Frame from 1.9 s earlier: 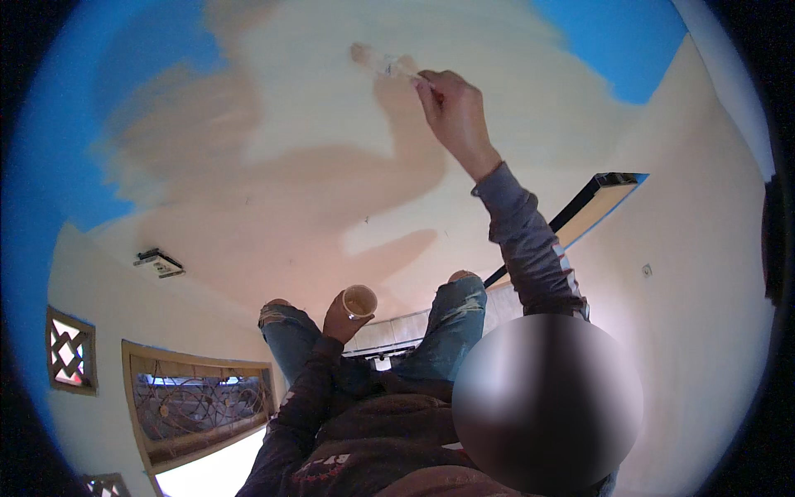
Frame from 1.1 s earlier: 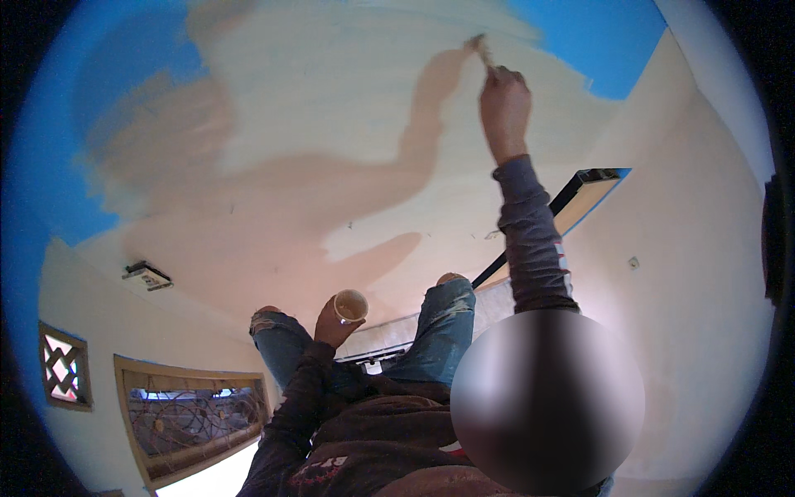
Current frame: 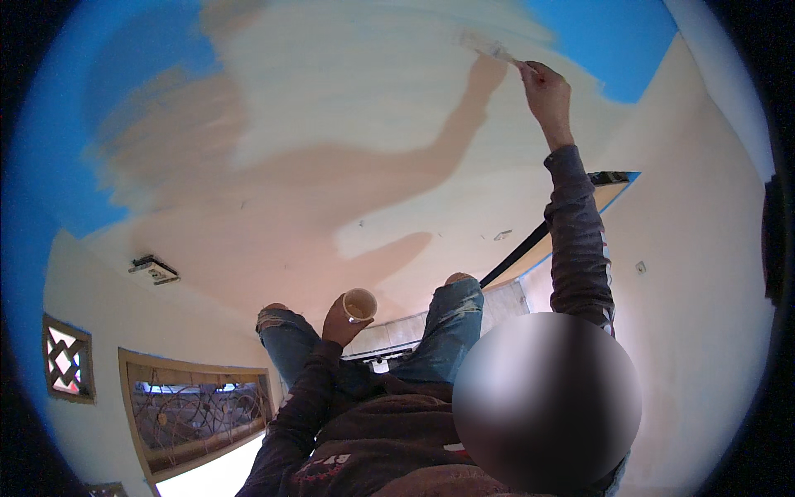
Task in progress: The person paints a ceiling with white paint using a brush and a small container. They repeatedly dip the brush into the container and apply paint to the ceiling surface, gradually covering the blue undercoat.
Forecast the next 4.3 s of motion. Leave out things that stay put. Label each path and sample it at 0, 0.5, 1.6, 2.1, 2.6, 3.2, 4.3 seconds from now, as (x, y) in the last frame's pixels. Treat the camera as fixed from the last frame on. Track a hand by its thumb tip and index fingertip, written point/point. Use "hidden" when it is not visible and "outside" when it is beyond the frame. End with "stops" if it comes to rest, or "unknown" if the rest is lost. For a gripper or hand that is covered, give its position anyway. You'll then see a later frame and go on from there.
paintbrush with orange-tipped handle: (502, 53) (444, 35) (437, 38) (511, 58) (342, 62) (467, 57) (445, 62)
right hand: (520, 63)/(523, 59) (426, 56)/(430, 61) (460, 49)/(462, 45) (513, 74)/(515, 76) (343, 90)/(349, 83) (486, 70)/(489, 67) (463, 84)/(455, 87)

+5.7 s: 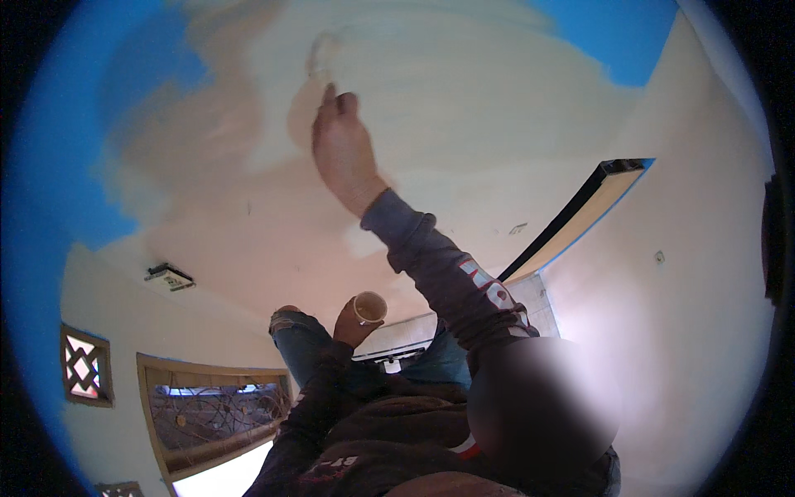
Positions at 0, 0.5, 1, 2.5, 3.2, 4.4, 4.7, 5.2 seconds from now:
paintbrush with orange-tipped handle: (330, 70) (352, 196) (398, 271) (386, 288) (383, 297) (395, 269) (399, 272) (381, 176)
right hand: (321, 120)/(330, 91) (374, 198)/(371, 192) (412, 258)/(408, 262) (388, 282)/(387, 281) (379, 304)/(380, 295) (410, 251)/(411, 265) (416, 251)/(415, 268) (411, 157)/(407, 170)

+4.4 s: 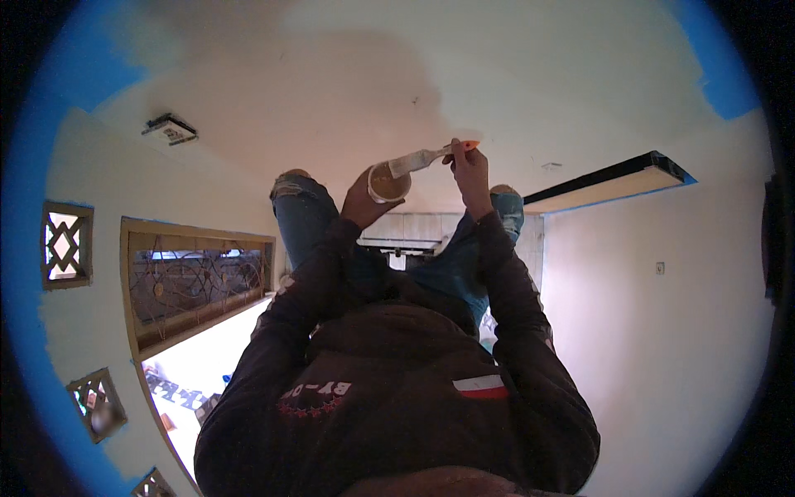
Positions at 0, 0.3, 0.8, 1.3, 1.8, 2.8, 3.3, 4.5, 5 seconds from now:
paintbrush with orange-tipped handle: (429, 157) (432, 161) (461, 49) hidden hidden hidden hidden hidden hidden
right hand: (452, 143)/(447, 158) (458, 145)/(451, 162) (502, 43)/(493, 54) unknown

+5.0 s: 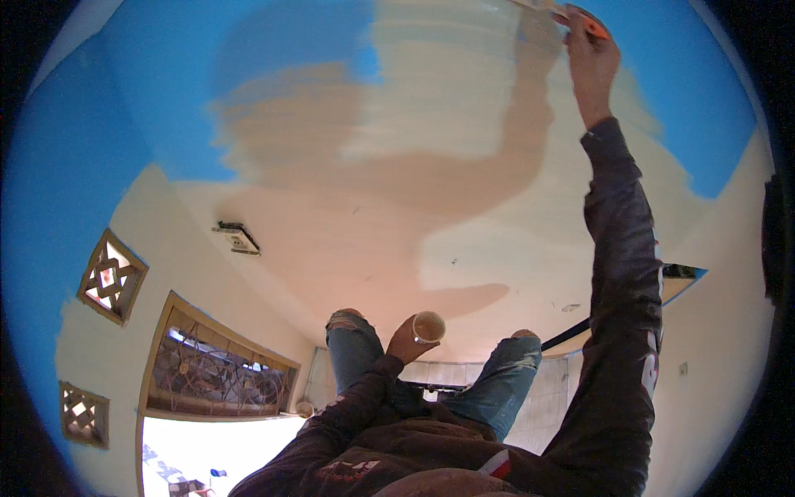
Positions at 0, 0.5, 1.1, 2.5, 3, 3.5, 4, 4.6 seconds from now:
paintbrush with orange-tipped handle: (556, 9) (602, 24) hidden hidden (627, 51) (633, 43) (437, 17) (539, 51)
right hand: (574, 20)/(568, 14) (622, 39)/(613, 29) outside outside (644, 64)/(638, 55) (644, 60)/(637, 46) (458, 20)/(453, 12) (568, 63)/(562, 54)

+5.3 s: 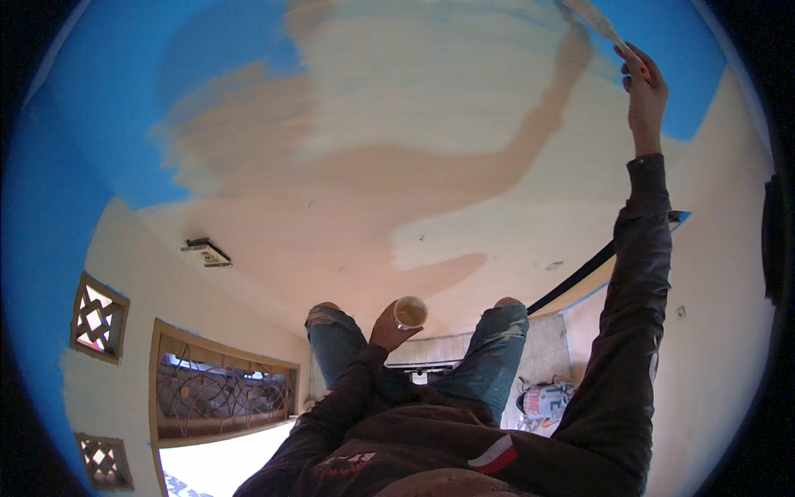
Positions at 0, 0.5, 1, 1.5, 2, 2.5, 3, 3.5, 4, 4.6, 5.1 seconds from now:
paintbrush with orange-tipped handle: (611, 34) (474, 7) (632, 73) (535, 34) (589, 60) (573, 47) (593, 63) (581, 57) (438, 39) (483, 35) (617, 75)
right hand: (625, 54)/(620, 43) (497, 15)/(489, 7) (642, 84)/(639, 78) (566, 51)/(557, 40) (607, 73)/(603, 64) (591, 65)/(585, 56) (603, 77)/(601, 67) (594, 84)/(594, 70) (459, 75)/(450, 53) (497, 52)/(495, 45) (630, 94)/(631, 87)

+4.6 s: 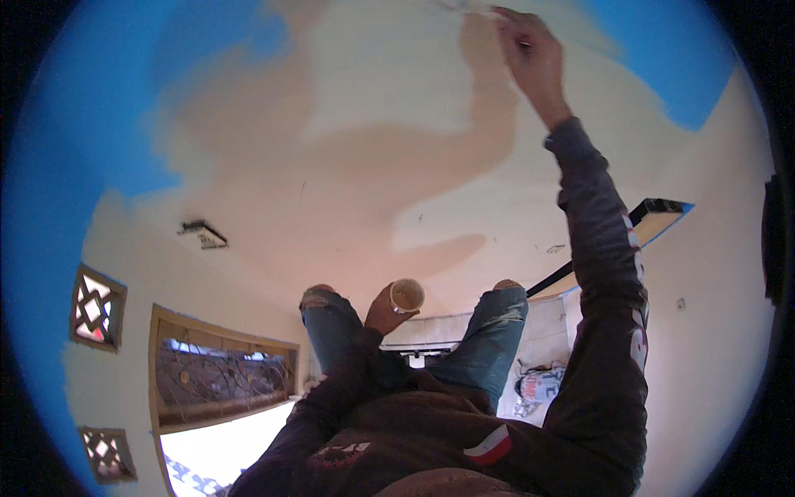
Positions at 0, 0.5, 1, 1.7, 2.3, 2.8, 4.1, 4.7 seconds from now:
paintbrush with orange-tipped handle: (484, 9) (627, 58) (495, 3) (620, 46) (559, 13) (645, 65) (596, 7) (630, 39)
right hand: (500, 27)/(497, 19) (640, 79)/(641, 71) outside (633, 66)/(634, 57) (579, 33)/(578, 21) (648, 85)/(652, 78) (629, 39)/(609, 12) (640, 71)/(641, 55)

